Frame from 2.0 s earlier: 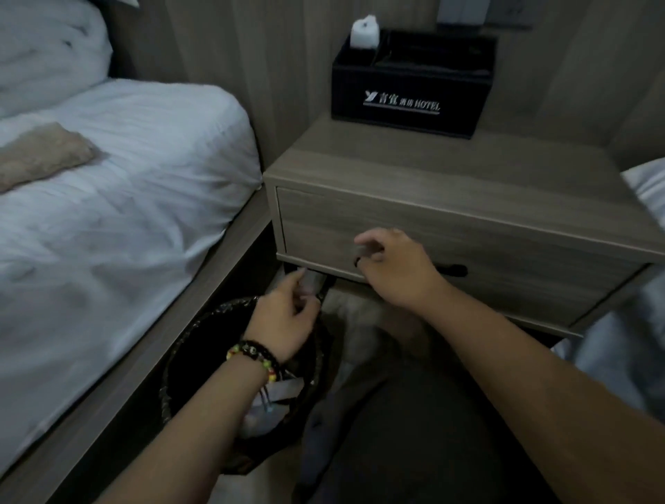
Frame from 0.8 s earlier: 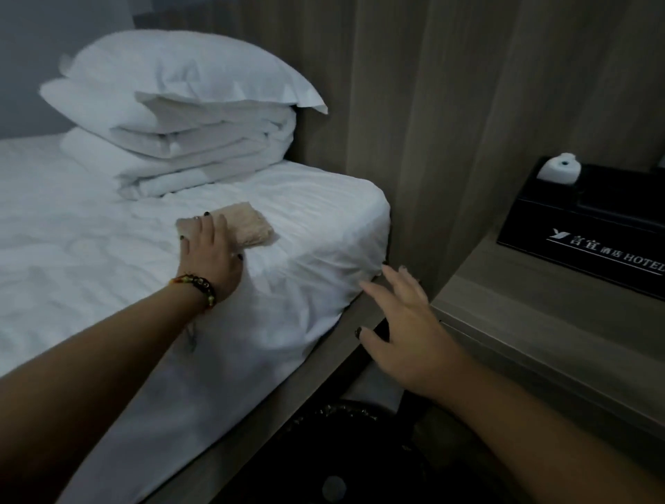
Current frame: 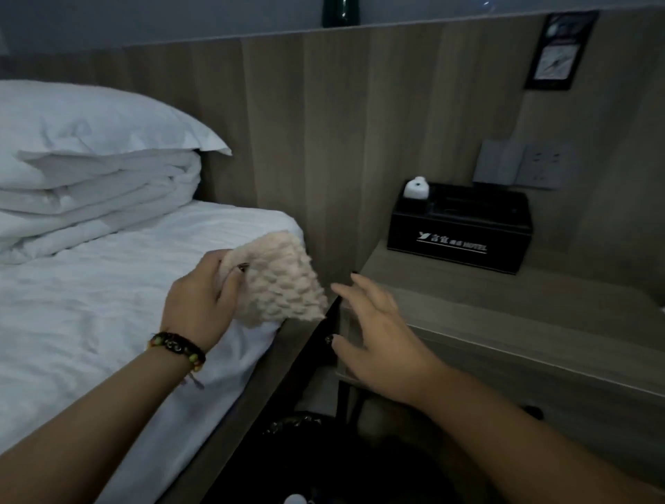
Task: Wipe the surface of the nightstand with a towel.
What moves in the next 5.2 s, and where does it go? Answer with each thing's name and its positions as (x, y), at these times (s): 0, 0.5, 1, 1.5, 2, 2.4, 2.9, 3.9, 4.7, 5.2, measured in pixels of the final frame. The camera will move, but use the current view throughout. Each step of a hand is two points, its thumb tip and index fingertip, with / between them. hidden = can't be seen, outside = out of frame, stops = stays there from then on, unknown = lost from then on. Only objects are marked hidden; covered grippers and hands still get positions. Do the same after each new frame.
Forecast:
beige textured towel: (272, 279) (548, 361) outside (656, 381) (604, 388) stops
black hotel tissue box organizer: (460, 225) (460, 225) (460, 225) (460, 225) (460, 225) (450, 226) (456, 231) outside outside outside
left hand: (240, 267)/(238, 257) (555, 343)/(560, 334) outside (616, 323)/(612, 295) (481, 240)/(453, 217) (412, 208)/(375, 222) (419, 216)/(392, 229) (630, 2)/(629, 13) outside outside
right hand: (330, 331)/(331, 277) (578, 360)/(660, 274) outside (649, 366)/(642, 360) (560, 248)/(575, 234) (504, 220)/(520, 234) (524, 217)/(512, 234) outside outside outside

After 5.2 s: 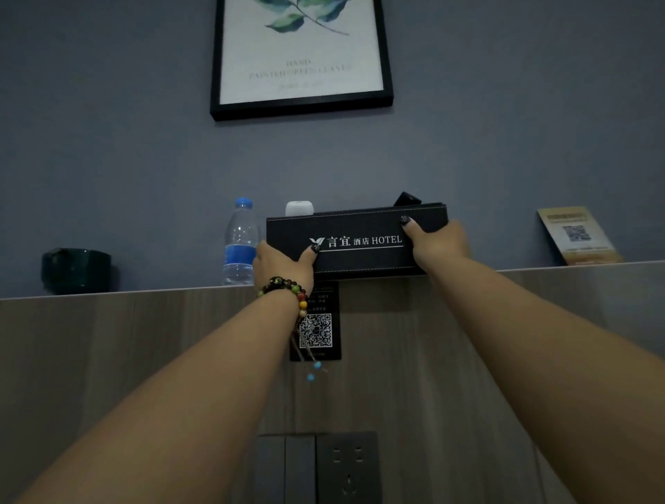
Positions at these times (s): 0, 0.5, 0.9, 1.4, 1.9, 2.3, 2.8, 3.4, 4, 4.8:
left hand: (313, 246)/(274, 244) (309, 246)/(257, 234) (340, 226)/(307, 217) unknown
right hand: (406, 215)/(431, 226) (412, 215)/(469, 215) (413, 201)/(434, 171) unknown

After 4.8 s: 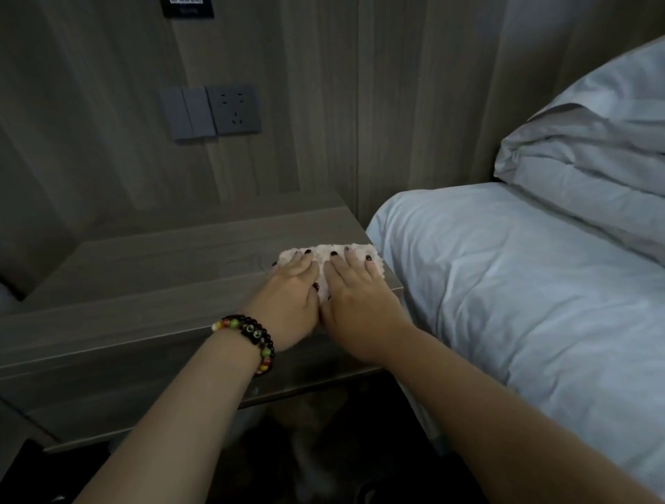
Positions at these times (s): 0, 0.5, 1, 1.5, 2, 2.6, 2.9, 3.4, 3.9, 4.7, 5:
beige textured towel: (328, 272) (321, 281) (307, 298) (245, 310) (245, 312) (332, 296) (314, 274) (266, 268) (196, 292) (230, 299) (220, 304)
left hand: (313, 282)/(318, 251) (307, 281)/(315, 274) (285, 319)/(297, 305) (203, 342)/(228, 322) (216, 341)/(230, 341) (304, 282)/(324, 284) (286, 259)/(308, 257) (248, 255)/(267, 254) (174, 290)/(194, 285) (228, 306)/(241, 297) (236, 348)/(235, 298)
right hand: (323, 299)/(327, 260) (327, 286)/(329, 290) (329, 315)/(318, 277) (283, 349)/(268, 307) (278, 314)/(249, 282) (348, 293)/(344, 293) (317, 268)/(321, 267) (269, 262)/(273, 270) (195, 287)/(207, 277) (250, 302)/(241, 299) (249, 312)/(237, 306)

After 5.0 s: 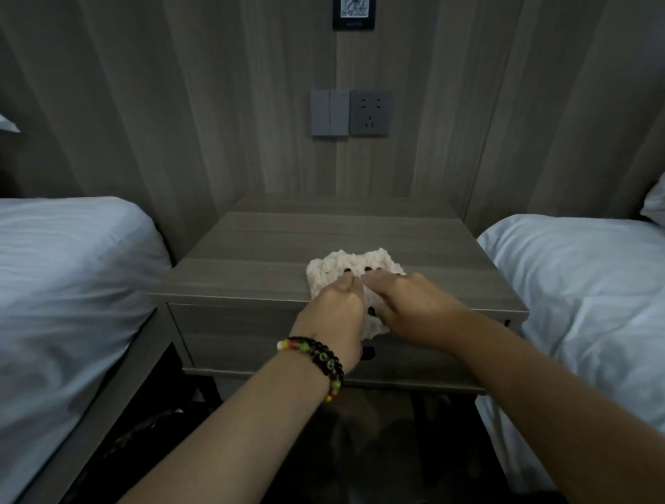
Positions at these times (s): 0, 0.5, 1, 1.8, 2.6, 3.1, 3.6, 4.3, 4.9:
beige textured towel: (355, 286) (289, 283) (194, 275) (381, 287) (451, 270) (434, 238) (425, 213) (392, 206) (393, 243)
left hand: (356, 328)/(360, 284) (274, 305)/(283, 297) (169, 295)/(184, 285) (365, 313)/(374, 303) (440, 275)/(439, 272) (420, 242)/(426, 235) (411, 216)/(418, 207) (378, 204)/(377, 202) (381, 245)/(375, 240)
right hand: (373, 299)/(361, 291) (304, 303)/(289, 284) (201, 290)/(191, 272) (396, 306)/(378, 274) (472, 276)/(461, 282) (451, 238)/(436, 239) (441, 215)/(426, 207) (401, 203)/(389, 204) (400, 250)/(390, 251)

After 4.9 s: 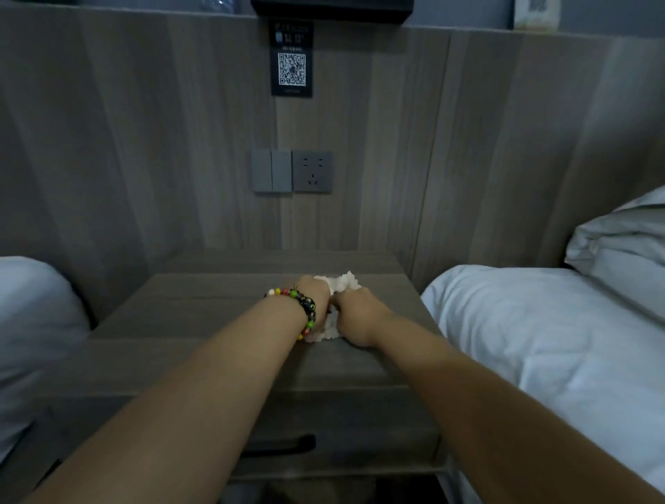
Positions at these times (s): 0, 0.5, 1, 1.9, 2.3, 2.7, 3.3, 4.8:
beige textured towel: (335, 304) (297, 361) (285, 345) (297, 269) (297, 257) (265, 257) (239, 306) (159, 354)
left hand: (322, 308)/(316, 301) (275, 371)/(278, 378) (265, 348)/(265, 341) (283, 265)/(293, 259) (282, 252)/(292, 248) (252, 255)/(255, 256) (220, 306)/(230, 304) (136, 357)/(142, 355)
right hand: (341, 312)/(333, 313) (328, 370)/(318, 381) (298, 355)/(284, 347) (305, 266)/(297, 261) (305, 256)/(301, 253) (272, 262)/(263, 253) (245, 313)/(237, 310) (187, 346)/(174, 343)

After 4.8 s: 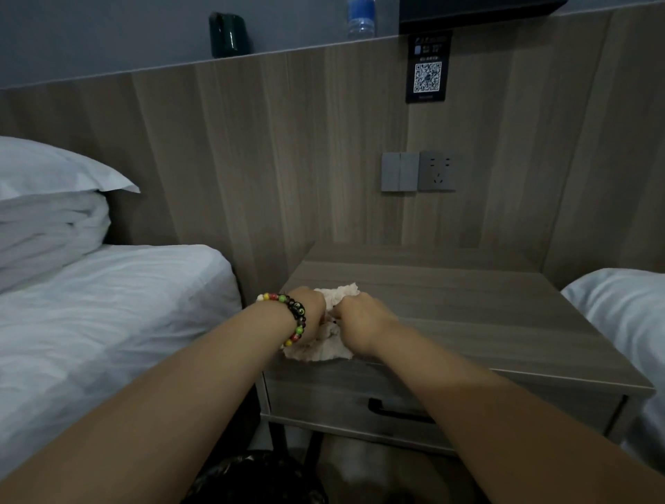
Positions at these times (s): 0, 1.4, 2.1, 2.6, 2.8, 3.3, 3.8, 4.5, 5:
beige textured towel: (325, 323) (326, 247) (289, 315) (353, 345) (422, 353) (501, 355) (499, 355) (521, 355) (567, 361)
left hand: (312, 323)/(311, 323) (320, 243)/(309, 248) (278, 315)/(276, 325) (353, 361)/(342, 356) (416, 373)/(411, 363) (483, 376)/(491, 333) (440, 348)/(452, 329) (459, 350)/(468, 323) (498, 369)/(506, 346)
right hand: (348, 319)/(334, 316) (337, 247)/(337, 247) (307, 318)/(302, 317) (386, 350)/(373, 350) (463, 366)/(440, 365) (530, 368)/(526, 382) (465, 361)/(466, 342) (513, 356)/(497, 332) (554, 360)/(545, 343)

